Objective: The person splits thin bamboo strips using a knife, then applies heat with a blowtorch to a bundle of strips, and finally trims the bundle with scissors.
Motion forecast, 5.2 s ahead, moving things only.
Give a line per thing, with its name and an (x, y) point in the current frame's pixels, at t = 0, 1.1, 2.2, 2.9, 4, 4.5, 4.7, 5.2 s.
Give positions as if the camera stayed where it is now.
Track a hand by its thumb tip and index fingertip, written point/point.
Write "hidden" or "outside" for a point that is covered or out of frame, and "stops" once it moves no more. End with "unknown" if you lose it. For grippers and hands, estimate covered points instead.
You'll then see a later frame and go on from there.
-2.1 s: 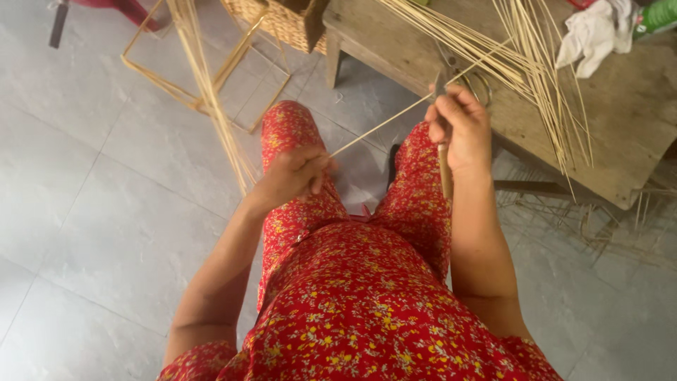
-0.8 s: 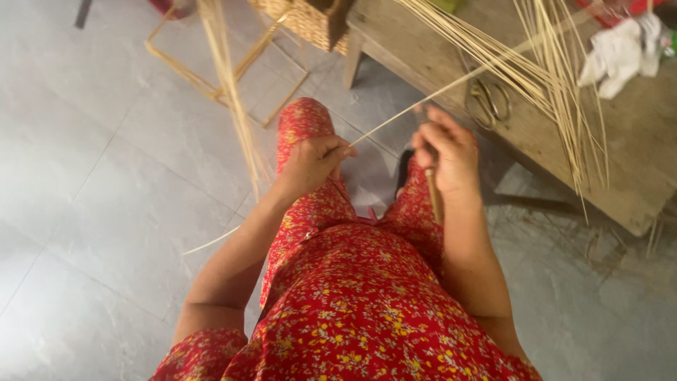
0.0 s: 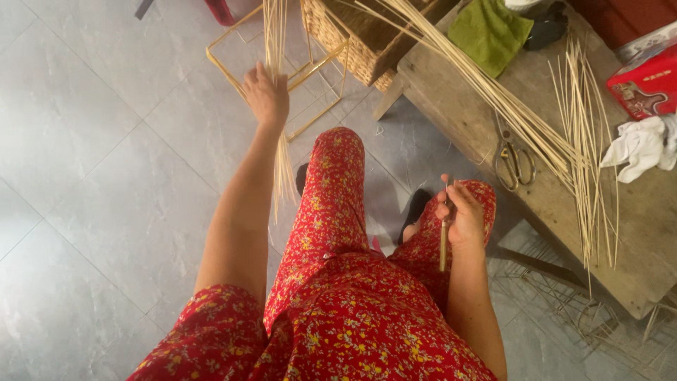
wooden-handled knife: (445, 224) (441, 224) (526, 130) (532, 130) stops
bundle of thin bamboo strips: (276, 90) (271, 64) (277, 75) stops
blue blowtorch on green gas canister: outside outside outside outside (512, 156) (449, 161) (450, 166) (447, 167)
left hand: (283, 76)/(261, 61) (280, 74)/(257, 54) (391, 153)/(396, 147) (390, 152)/(395, 147) (481, 207)/(490, 122) (447, 197)/(444, 119) (451, 194)/(441, 121) (447, 198)/(442, 127)
right hand: (450, 188)/(446, 179) (441, 186)/(436, 176) (530, 98)/(537, 92) outside (522, 177)/(543, 174) (472, 192)/(474, 197) (467, 190)/(475, 200) (457, 194)/(474, 197)

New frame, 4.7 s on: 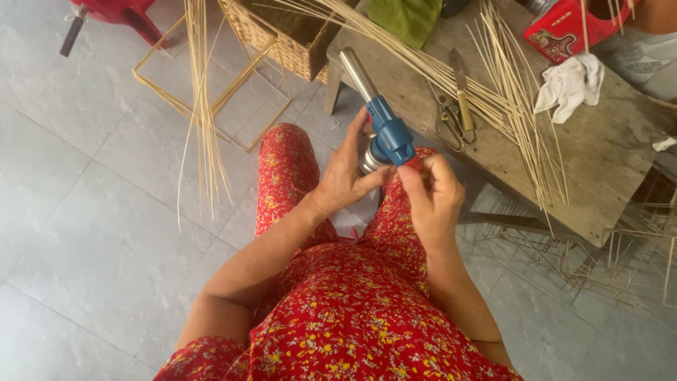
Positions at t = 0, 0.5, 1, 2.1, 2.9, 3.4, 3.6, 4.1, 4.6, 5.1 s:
bundle of thin bamboo strips: (201, 98) (201, 98) (201, 98) (201, 98) (201, 98) (201, 98) (201, 98) (200, 87) (178, 75) (283, 125)
blue blowtorch on green gas canister: (385, 146) (382, 148) (388, 178) (388, 183) (391, 182) (391, 181) (390, 181) (378, 197) (380, 190) (395, 206)
left hand: (392, 173)/(366, 104) (390, 177)/(370, 109) (391, 213)/(372, 115) (379, 224)/(388, 165) (382, 223)/(391, 160) (380, 224)/(389, 163) (380, 225)/(388, 164) (214, 75)/(171, 52) (185, 73)/(185, 69) (264, 153)/(271, 151)
right hand: (405, 166)/(414, 174) (393, 172)/(410, 172) (366, 203)/(387, 140) (367, 191)/(382, 152) (372, 184)/(388, 153) (370, 188)/(386, 149) (369, 187)/(382, 155) (364, 203)/(374, 172) (366, 200)/(376, 170) (377, 215)/(386, 183)

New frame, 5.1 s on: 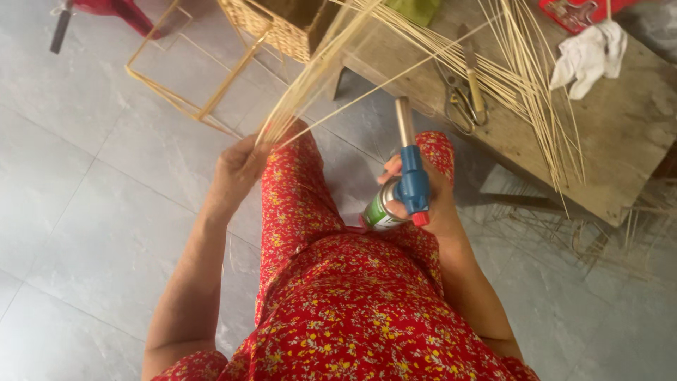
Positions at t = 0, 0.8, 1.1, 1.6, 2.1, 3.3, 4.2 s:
bundle of thin bamboo strips: (284, 114) (318, 125) (318, 120) (322, 123) (315, 117) (320, 120) (348, 94)
blue blowtorch on green gas canister: (401, 195) (447, 173) (415, 190) (416, 185) (426, 182) (393, 192) (394, 191)
left hand: (265, 145)/(273, 142) (269, 159)/(275, 160) (270, 153)/(275, 157) (279, 150)/(280, 157) (274, 145)/(279, 159) (282, 145)/(286, 153) (314, 115)/(319, 122)
right hand: (383, 205)/(391, 171) (433, 182)/(445, 146) (399, 204)/(405, 165) (403, 200)/(406, 162) (413, 195)/(418, 155) (380, 210)/(382, 173) (380, 209)/(380, 173)

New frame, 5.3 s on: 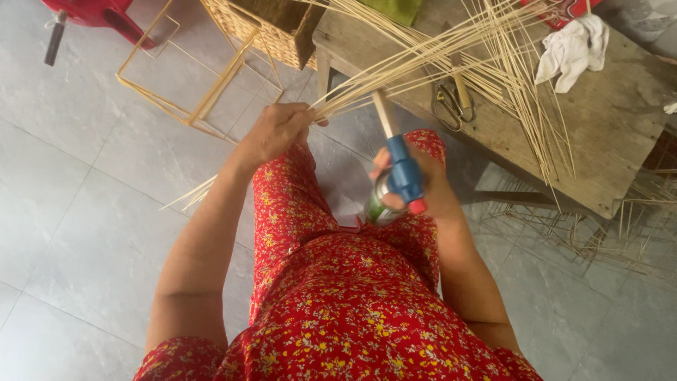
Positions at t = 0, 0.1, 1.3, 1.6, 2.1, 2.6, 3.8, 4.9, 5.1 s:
bundle of thin bamboo strips: (349, 93) (350, 93) (324, 97) (319, 97) (311, 90) (315, 105) (238, 77) (347, 115) (370, 125)
blue blowtorch on green gas canister: (396, 184) (380, 193) (394, 175) (435, 157) (397, 176) (437, 150) (405, 165) (429, 143) (424, 146)
left hand: (310, 113)/(319, 124) (312, 115)/(320, 126) (296, 120)/(301, 128) (295, 123)/(299, 129) (292, 112)/(301, 122) (291, 125)/(299, 133) (197, 8)/(211, 17) (337, 132)/(332, 112) (344, 144)/(348, 120)
right hand: (380, 204)/(382, 166) (368, 212)/(368, 176) (383, 189)/(380, 158) (422, 166)/(426, 135) (387, 191)/(383, 158) (425, 158)/(428, 123) (398, 174)/(392, 122) (433, 148)/(427, 102) (427, 152)/(420, 103)

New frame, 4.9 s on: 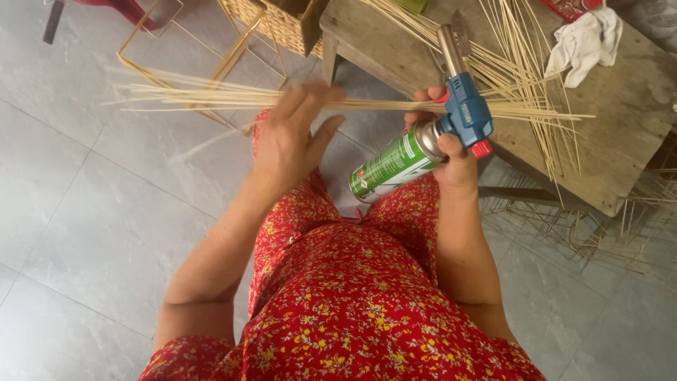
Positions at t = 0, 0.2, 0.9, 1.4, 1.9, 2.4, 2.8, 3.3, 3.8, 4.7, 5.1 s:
bundle of thin bamboo strips: (354, 104) (377, 115) (325, 86) (327, 88) (325, 96) (321, 105) (319, 110) (318, 110) (315, 103) stops
blue blowtorch on green gas canister: (437, 135) (432, 138) (391, 177) (412, 157) (426, 144) (423, 142) (433, 138) (448, 127) (416, 151) (426, 142) (393, 165)
left hand: (343, 121)/(339, 99) (349, 133)/(355, 109) (312, 107)/(313, 99) (312, 110)/(317, 105) (309, 108)/(318, 119) (301, 117)/(310, 129) (292, 125)/(301, 135) (291, 127)/(301, 135) (288, 121)/(296, 130) (290, 115)/(300, 130) (294, 114)/(303, 130)
right hand: (441, 140)/(436, 93) (435, 144)/(429, 93) (388, 195)/(375, 152) (402, 170)/(395, 130) (415, 152)/(415, 111) (413, 150)/(413, 111) (426, 146)/(425, 110) (438, 131)/(442, 92) (411, 162)/(405, 123) (414, 149)/(416, 117) (390, 174)/(380, 141)

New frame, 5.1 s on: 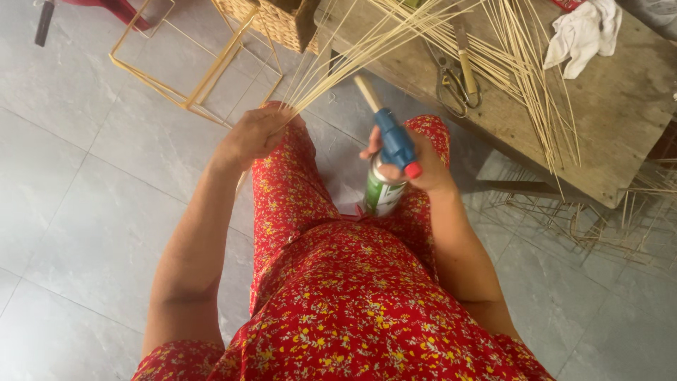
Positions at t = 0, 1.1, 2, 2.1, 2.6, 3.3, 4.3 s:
bundle of thin bamboo strips: (309, 96) (313, 95) (324, 99) (339, 87) (340, 69) (348, 77) (339, 108)
blue blowtorch on green gas canister: (389, 161) (371, 174) (430, 133) (504, 110) outside outside (662, 21)
left hand: (288, 112)/(298, 128) (301, 111)/(311, 115) (304, 114)/(314, 123) (311, 109)/(320, 121) (312, 106)/(323, 115) (326, 108)/(337, 111) (309, 137)/(320, 142)
right hand: (386, 171)/(376, 138) (363, 186)/(359, 156) (411, 137)/(418, 95) (484, 116)/(505, 67) outside outside (468, 127)/(462, 129)

